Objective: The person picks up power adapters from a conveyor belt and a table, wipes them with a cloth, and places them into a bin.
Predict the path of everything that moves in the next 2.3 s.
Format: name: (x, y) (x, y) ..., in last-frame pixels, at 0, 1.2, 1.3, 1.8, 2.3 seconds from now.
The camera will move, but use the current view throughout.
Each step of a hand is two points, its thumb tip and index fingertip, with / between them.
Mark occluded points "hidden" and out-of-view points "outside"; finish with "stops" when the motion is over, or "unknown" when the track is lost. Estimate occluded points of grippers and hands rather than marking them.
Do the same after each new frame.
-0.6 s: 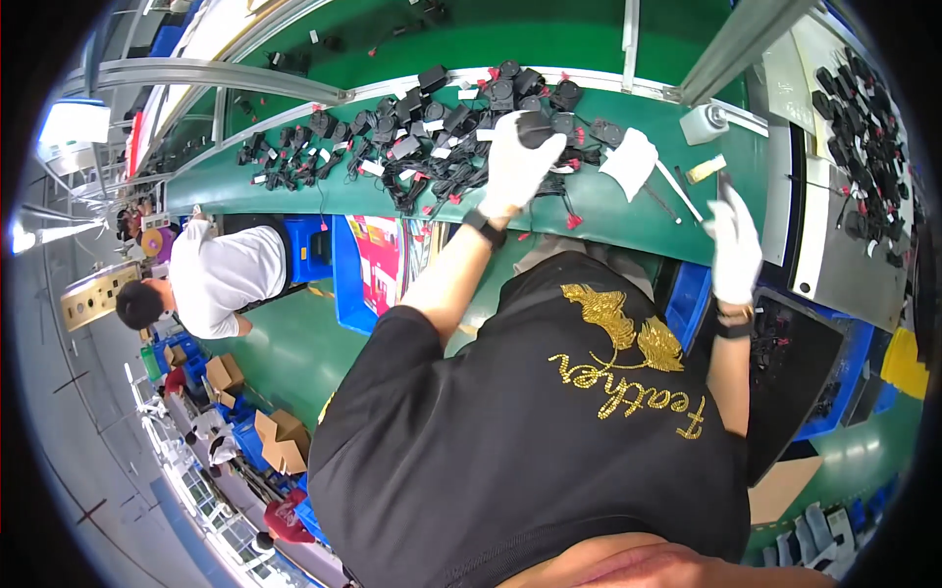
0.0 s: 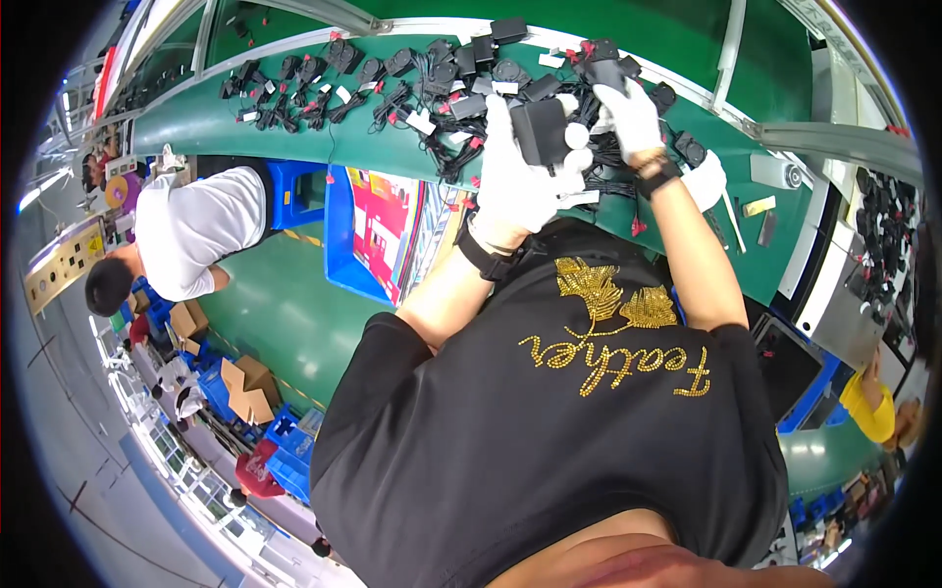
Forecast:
black power adapter: (540, 132) (692, 242) stops
black power adapter: (603, 73) (732, 240) (725, 244) (733, 254) (734, 253)
left hand: (496, 98)/(572, 105) (709, 264)/(719, 218) (709, 262)/(722, 225) (708, 265)/(719, 225) (709, 263)/(714, 220)
right hand: (602, 94)/(602, 81) (723, 248)/(742, 199) (734, 236)/(734, 203) (707, 248)/(727, 207) (742, 243)/(737, 198)

